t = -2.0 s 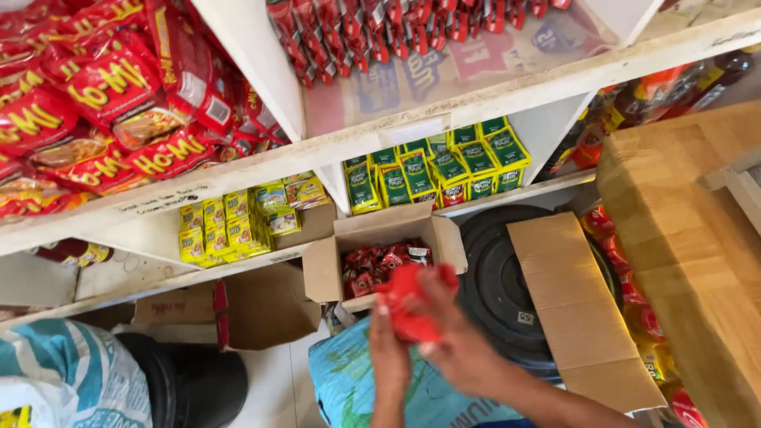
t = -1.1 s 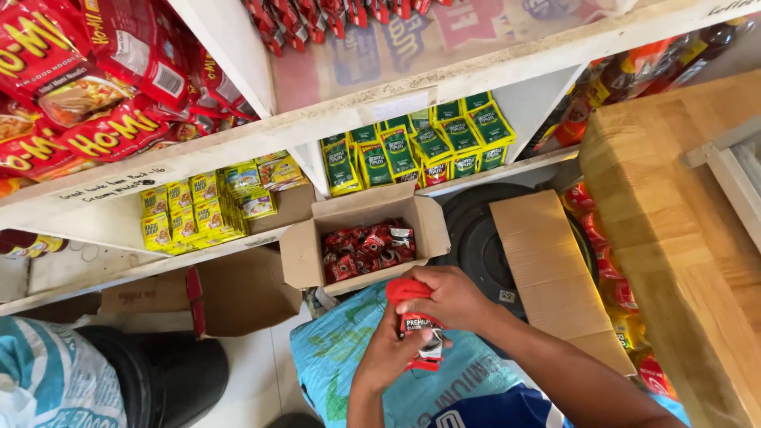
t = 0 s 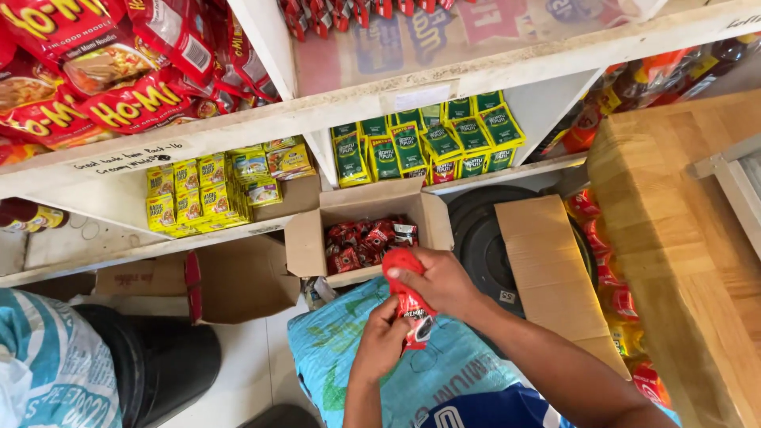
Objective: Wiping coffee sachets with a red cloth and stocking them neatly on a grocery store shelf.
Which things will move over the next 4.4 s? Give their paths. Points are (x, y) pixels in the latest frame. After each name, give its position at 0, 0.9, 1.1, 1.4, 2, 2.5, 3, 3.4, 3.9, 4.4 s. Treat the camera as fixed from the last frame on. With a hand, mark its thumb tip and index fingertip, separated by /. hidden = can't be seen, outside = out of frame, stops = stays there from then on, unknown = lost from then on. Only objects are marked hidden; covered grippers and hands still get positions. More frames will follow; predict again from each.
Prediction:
red cloth: (402, 266) (428, 334) (410, 280) (409, 327) (409, 300) (415, 313) (418, 314) (416, 332) (442, 342) (405, 277)
red coffee sachet: (415, 319) (356, 291) (361, 289) (370, 285) (379, 297) (382, 291) (388, 313) (381, 288) (368, 286) hidden
left hand: (407, 323)/(416, 307) (325, 279)/(347, 256) (356, 279)/(365, 262) (345, 276)/(365, 256) (372, 278)/(383, 271) (375, 277)/(388, 268) (385, 280)/(398, 274) (365, 270)/(385, 275) (341, 270)/(358, 273) (373, 280)/(383, 271)
right hand: (397, 274)/(401, 263) (431, 320)/(417, 308) (401, 314)/(388, 279) (415, 333)/(402, 319) (422, 318)/(405, 282) (427, 341)/(414, 306) (432, 330)/(412, 291) (422, 361)/(407, 326) (462, 341)/(453, 315) (401, 323)/(393, 286)

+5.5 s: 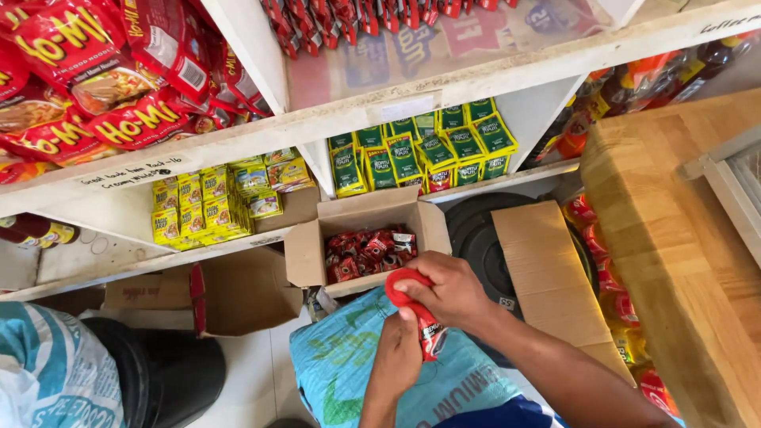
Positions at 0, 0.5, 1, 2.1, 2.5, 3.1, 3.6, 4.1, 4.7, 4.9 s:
red cloth: (405, 288) (402, 296) (411, 309) (407, 305) (413, 312) (404, 319) (412, 328) (419, 303) (420, 285) (383, 308)
red coffee sachet: (428, 333) (401, 306) (378, 282) (366, 293) (378, 290) (363, 285) (364, 284) (387, 306) (384, 302) (353, 280)
left hand: (406, 308)/(427, 338) (345, 287)/(385, 263) (367, 283)/(371, 270) (347, 290)/(359, 274) (354, 291)/(370, 286) (340, 289)/(356, 279) (341, 289)/(356, 281) (384, 291)/(384, 284) (352, 280)/(371, 282) (347, 285)/(353, 273)
right hand: (403, 286)/(409, 277) (396, 348)/(380, 302) (413, 362)/(395, 324) (407, 343)/(398, 309) (407, 344)/(400, 319) (405, 333)/(403, 303) (416, 338)/(412, 306) (424, 300)/(417, 267) (433, 310)/(410, 271) (395, 346)/(380, 315)

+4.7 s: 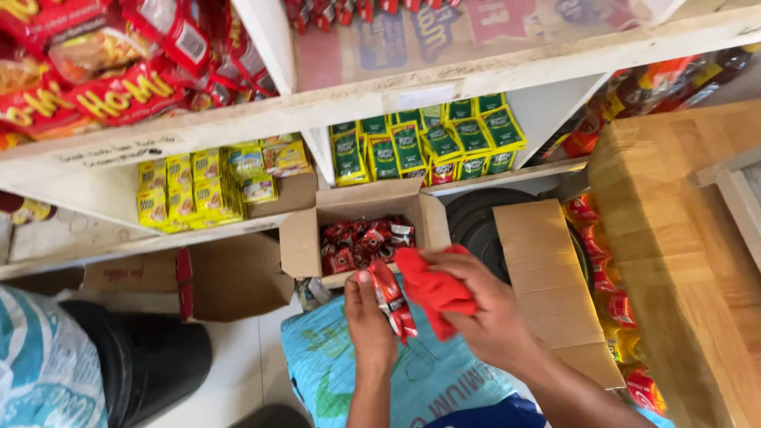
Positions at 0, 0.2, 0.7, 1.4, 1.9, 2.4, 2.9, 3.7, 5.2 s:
red cloth: (435, 289) (394, 310) (413, 308) (423, 365) (422, 314) (445, 329) (427, 312) (426, 304) (423, 314)
red coffee sachet: (391, 302) (360, 277) (365, 283) (374, 293) (381, 308) (389, 321) (401, 324) (398, 310) (375, 287)
left hand: (360, 277)/(379, 280) (353, 281)/(360, 269) (368, 298)/(381, 271) (333, 299)/(358, 262) (383, 324)/(411, 315) (359, 304)/(381, 300) (376, 306)/(385, 305) (376, 290)/(385, 291) (349, 293)/(355, 260)
right hand: (447, 316)/(427, 274) (404, 351)/(391, 317) (408, 347)/(398, 304) (438, 365)/(417, 351) (407, 345)/(408, 300) (440, 351)/(446, 303) (432, 330)/(417, 296) (427, 326)/(417, 305) (421, 356)/(410, 298)

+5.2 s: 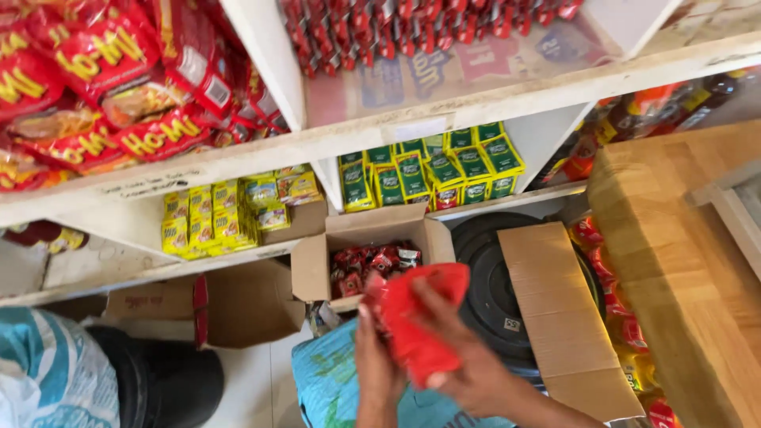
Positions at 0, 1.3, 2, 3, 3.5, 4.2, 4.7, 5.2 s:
red cloth: (422, 321) (436, 327) (446, 279) (483, 256) (445, 363) (436, 340) (423, 351) (426, 312)
red coffee sachet: (377, 297) (405, 297) (436, 328) (441, 324) (371, 301) (373, 322) (365, 332) (382, 339)
left hand: (352, 303)/(357, 271) (384, 291)/(396, 274) (424, 311)/(440, 303) (445, 326)/(449, 301) (345, 295)/(362, 269) (359, 321)/(345, 305) (338, 324)/(357, 314) (376, 316)/(387, 311)
right hand: (421, 361)/(410, 306) (424, 328)/(430, 304) (437, 284)/(437, 260) (462, 272)/(466, 249) (452, 366)/(431, 339) (442, 343)/(430, 329) (418, 360)/(420, 336) (412, 338)/(405, 292)

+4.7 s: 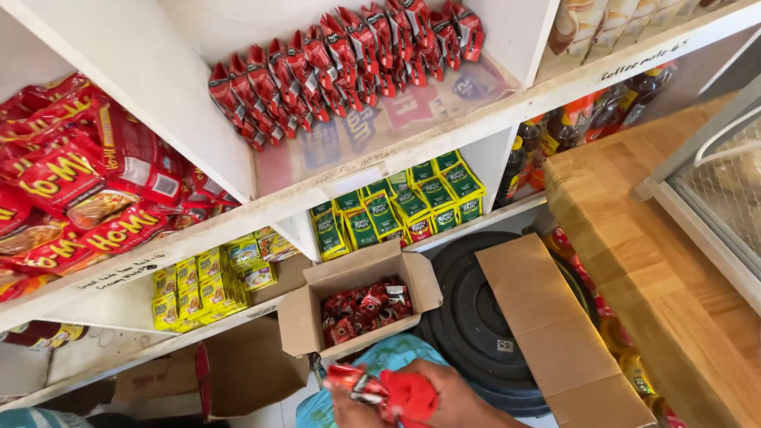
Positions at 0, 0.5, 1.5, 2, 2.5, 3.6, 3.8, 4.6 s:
red cloth: (408, 396) (400, 357) (405, 368) (409, 361) (372, 342) (365, 346) (371, 358) (383, 353)
red coffee sachet: (359, 385) (376, 389) (411, 399) (405, 394) hidden hidden hidden (371, 358)
left hand: (330, 382)/(349, 368) (374, 363)/(385, 356) (417, 389)/(391, 362) (412, 388)/(386, 350) (363, 360)/(375, 344) (344, 350)/(363, 330) (338, 343)/(361, 326) (348, 350)/(365, 346)
right hand: (404, 406)/(403, 381) (389, 386)/(376, 341) (397, 372)/(392, 348) (398, 359)/(400, 347) (375, 384)/(354, 356) (377, 363)/(362, 335) (378, 366)/(361, 334) (388, 373)/(370, 345)

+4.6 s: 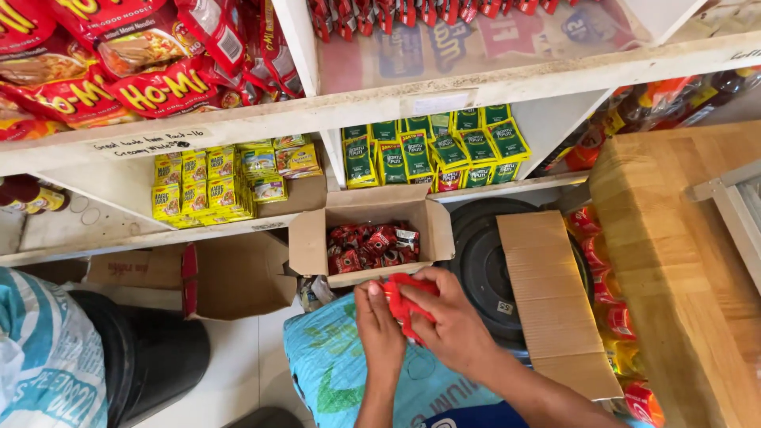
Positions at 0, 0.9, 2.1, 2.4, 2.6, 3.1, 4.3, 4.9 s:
red cloth: (413, 302) (415, 322) (430, 279) (458, 279) (445, 313) (443, 317) (439, 306) (420, 285)
red coffee sachet: (395, 304) (378, 288) (403, 288) (409, 288) (411, 290) (409, 307) (395, 285) (391, 286)
left hand: (374, 291)/(389, 291) (359, 279)/(376, 280) (413, 299)/(405, 282) (390, 290)/(405, 281) (402, 295)/(408, 285) (398, 295)/(409, 294) (383, 282)/(399, 280) (384, 290)/(383, 281)
right hand: (415, 322)/(401, 291) (407, 353)/(393, 317) (437, 279)/(426, 256) (484, 267)/(472, 252) (451, 300)/(446, 273) (442, 311)/(432, 289) (430, 318)/(428, 276) (409, 305)/(396, 279)

